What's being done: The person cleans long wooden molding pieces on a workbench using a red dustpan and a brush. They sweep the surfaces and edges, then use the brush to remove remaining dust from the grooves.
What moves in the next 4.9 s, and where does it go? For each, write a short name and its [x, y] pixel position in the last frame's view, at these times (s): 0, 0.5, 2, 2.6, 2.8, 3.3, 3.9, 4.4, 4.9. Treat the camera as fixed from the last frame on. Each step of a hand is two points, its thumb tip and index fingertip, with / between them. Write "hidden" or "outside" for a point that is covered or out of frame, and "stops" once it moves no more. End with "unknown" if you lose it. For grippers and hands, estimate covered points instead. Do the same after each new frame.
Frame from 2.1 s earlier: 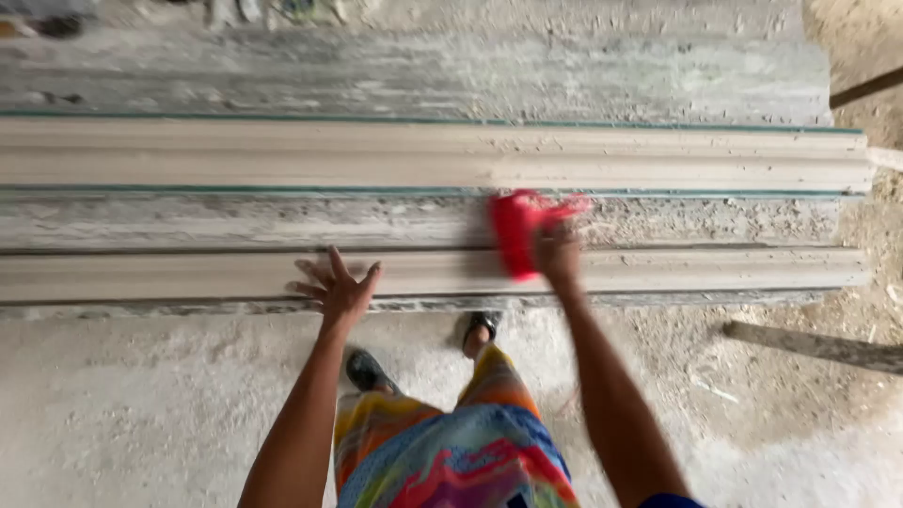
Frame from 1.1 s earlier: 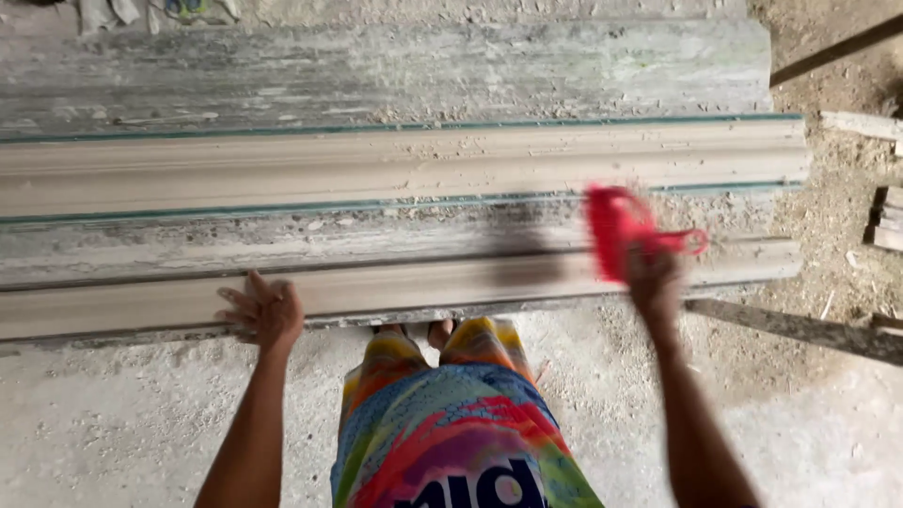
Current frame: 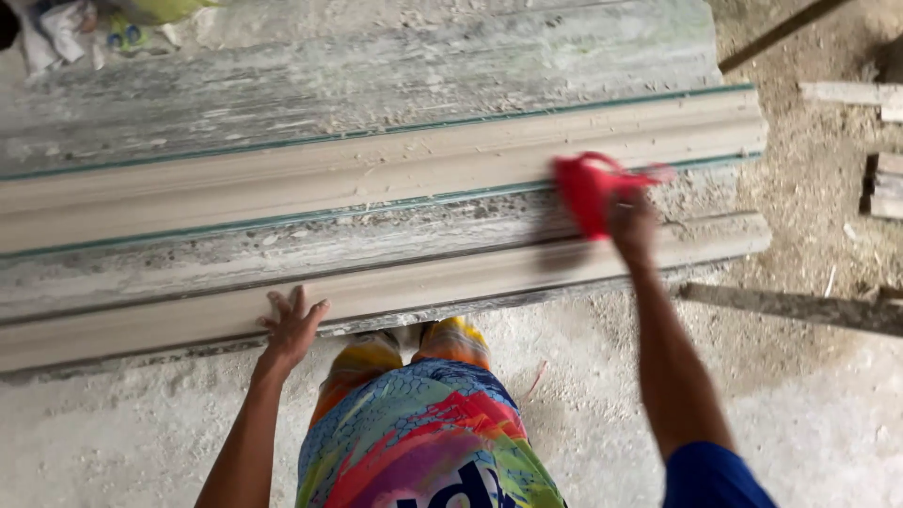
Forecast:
red plastic hand brush: [598, 192] [434, 161] [476, 107] [550, 131] [666, 96] [550, 81] [609, 86] [796, 127] [642, 119]
left hand: [324, 298]/[294, 284] [288, 298]/[269, 291] [152, 280]/[123, 275] [205, 255]/[166, 258] [316, 210]/[269, 208] [377, 160]/[333, 167] [377, 172]/[331, 171] [373, 173]/[323, 172] [396, 182]/[331, 183]
right hand: [612, 196]/[614, 194] [444, 180]/[442, 179] [477, 102]/[485, 101] [558, 129]/[566, 136] [670, 93]/[689, 93] [570, 74]/[572, 73] [650, 91]/[641, 83] [809, 118]/[821, 121] [684, 116]/[658, 118]

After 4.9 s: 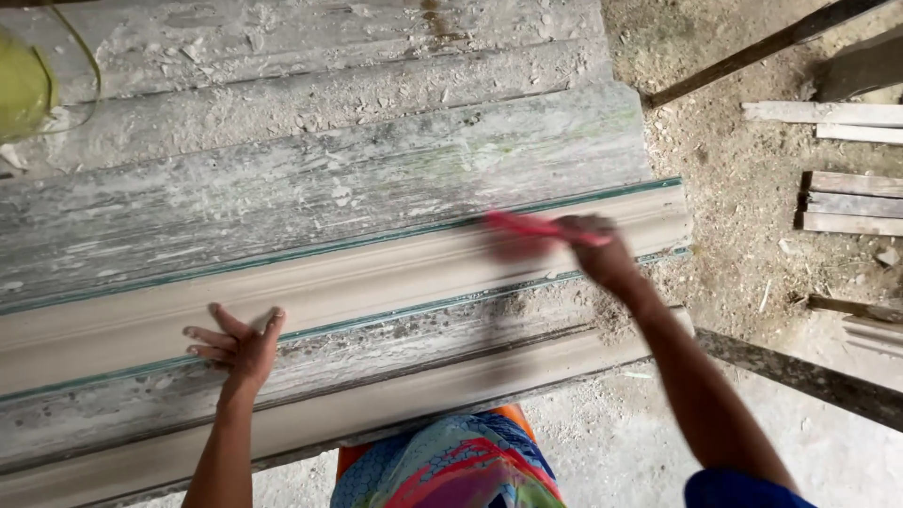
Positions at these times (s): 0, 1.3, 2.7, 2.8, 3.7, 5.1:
red plastic hand brush: [536, 229] [498, 230] [752, 287] [715, 271] [544, 271] [588, 369]
left hand: [280, 312]/[212, 311] [214, 325]/[201, 283] [294, 352]/[242, 324] [296, 350]/[244, 325] [295, 352]/[245, 322] [299, 362]/[242, 328]
right hand: [577, 229]/[553, 226] [529, 249]/[521, 239] [724, 272]/[720, 274] [684, 267]/[673, 272] [554, 291]/[548, 276] [583, 371]/[582, 368]

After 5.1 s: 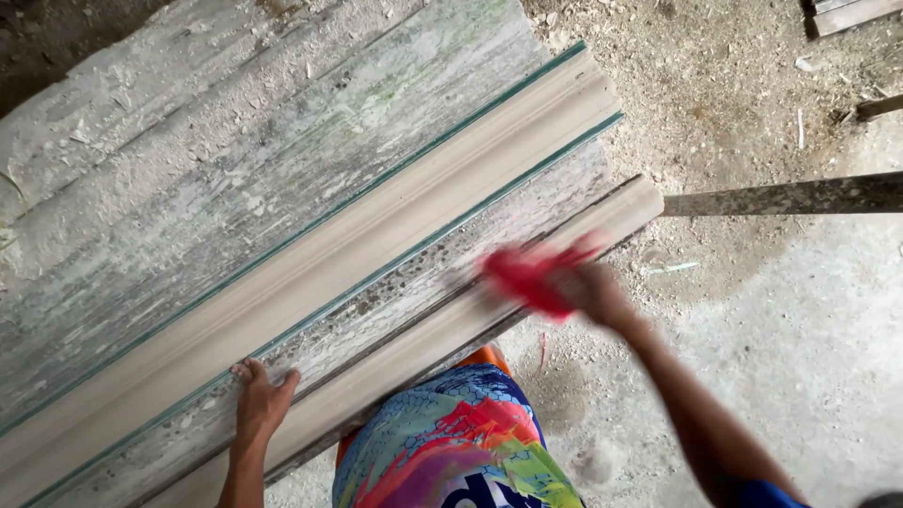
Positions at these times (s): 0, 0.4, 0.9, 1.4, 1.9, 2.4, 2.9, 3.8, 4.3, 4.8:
red plastic hand brush: [536, 277] [711, 147] [629, 212] [426, 198] outside outside outside hidden hidden hidden
wooden-handled scraper with dark blade: hidden hidden hidden outside outside outside outside [630, 297] [710, 71] [676, 24]
left hand: [296, 369]/[242, 358] [295, 372]/[245, 361] [288, 354]/[247, 337] [129, 424]/[116, 410] outside outside [10, 463]/outside [458, 271]/[431, 251] [491, 193]/[440, 222] [480, 154]/[435, 199]
right hand: [566, 278]/[567, 276] [718, 141]/[709, 148] [672, 221]/[671, 204] [495, 156]/[496, 140] [138, 378]/[129, 360] [176, 389]/[214, 367] outside/[201, 470] [620, 298]/[606, 268] [699, 101]/[671, 91] [675, 66]/[640, 73]

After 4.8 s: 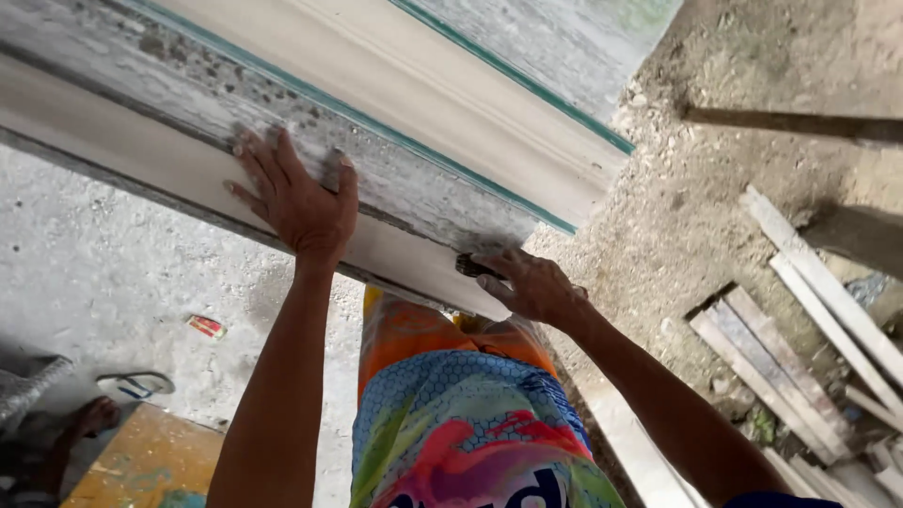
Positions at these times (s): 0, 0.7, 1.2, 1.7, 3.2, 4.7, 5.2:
wooden-handled scraper with dark blade: [497, 275] [500, 260] [502, 263] [466, 252] [356, 197] [548, 248] [564, 253]
left hand: [342, 156]/[276, 127] [348, 160]/[285, 138] [346, 160]/[283, 139] [344, 162]/[282, 143] [273, 190]/[243, 166] [330, 155]/[295, 137] [330, 149]/[302, 133]
right hand: [483, 283]/[476, 257] [488, 269]/[479, 245] [494, 272]/[486, 250] [460, 260]/[453, 236] [372, 206]/[363, 183] [551, 250]/[546, 242] [565, 257]/[568, 250]

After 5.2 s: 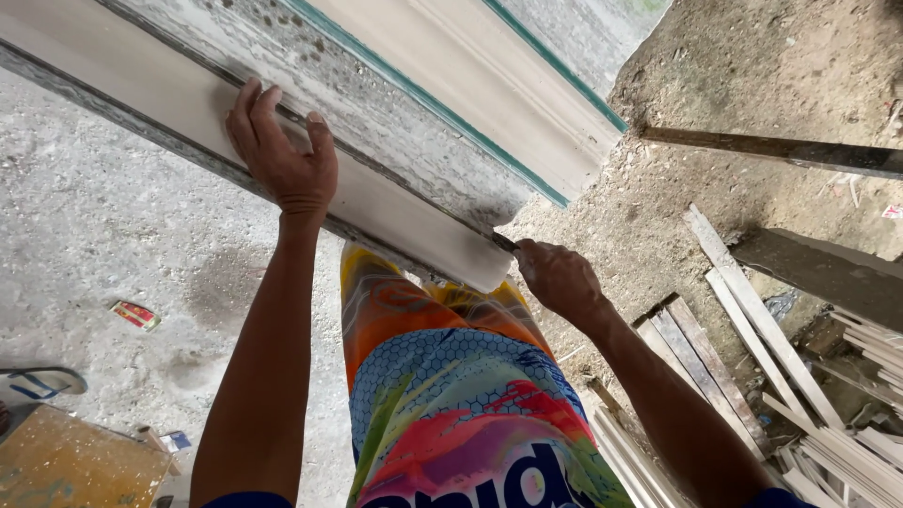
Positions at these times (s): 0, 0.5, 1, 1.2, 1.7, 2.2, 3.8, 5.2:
wooden-handled scraper with dark blade: [522, 254] [528, 264] [539, 293] [437, 270] [476, 308] [483, 292] outside outside
left hand: [309, 114]/[279, 92] [307, 105]/[276, 82] [474, 272]/[471, 229] [325, 186]/[298, 154] [342, 215]/[285, 180] [315, 258]/[310, 252] unknown
right hand: [521, 258]/[523, 253] [534, 265]/[539, 266] [534, 290]/[529, 266] [425, 283]/[421, 252] [488, 322]/[482, 304] [481, 293]/[486, 268] outside outside

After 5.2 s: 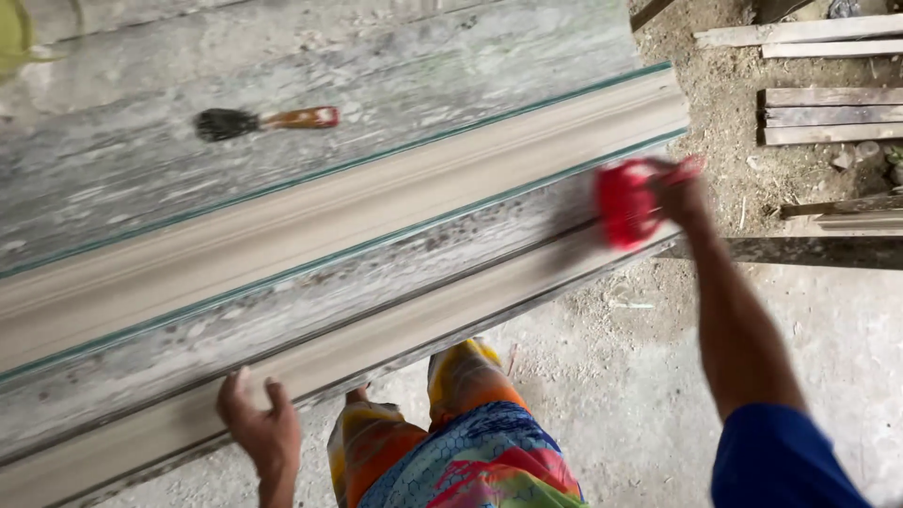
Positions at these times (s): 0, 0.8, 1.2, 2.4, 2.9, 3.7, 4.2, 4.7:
red plastic hand brush: [638, 199] [640, 175] [620, 203] [645, 229] [716, 229] [414, 357] outside outside
left hand: [275, 376]/[245, 367] [386, 321]/[323, 322] [387, 319]/[325, 319] [386, 316]/[325, 315] [402, 335]/[347, 321] outside outside outside
right hand: [643, 179]/[633, 165] [658, 177]/[645, 172] [634, 191]/[633, 185] [673, 230]/[662, 225] [666, 285]/[663, 286] [459, 351]/[454, 343] outside outside

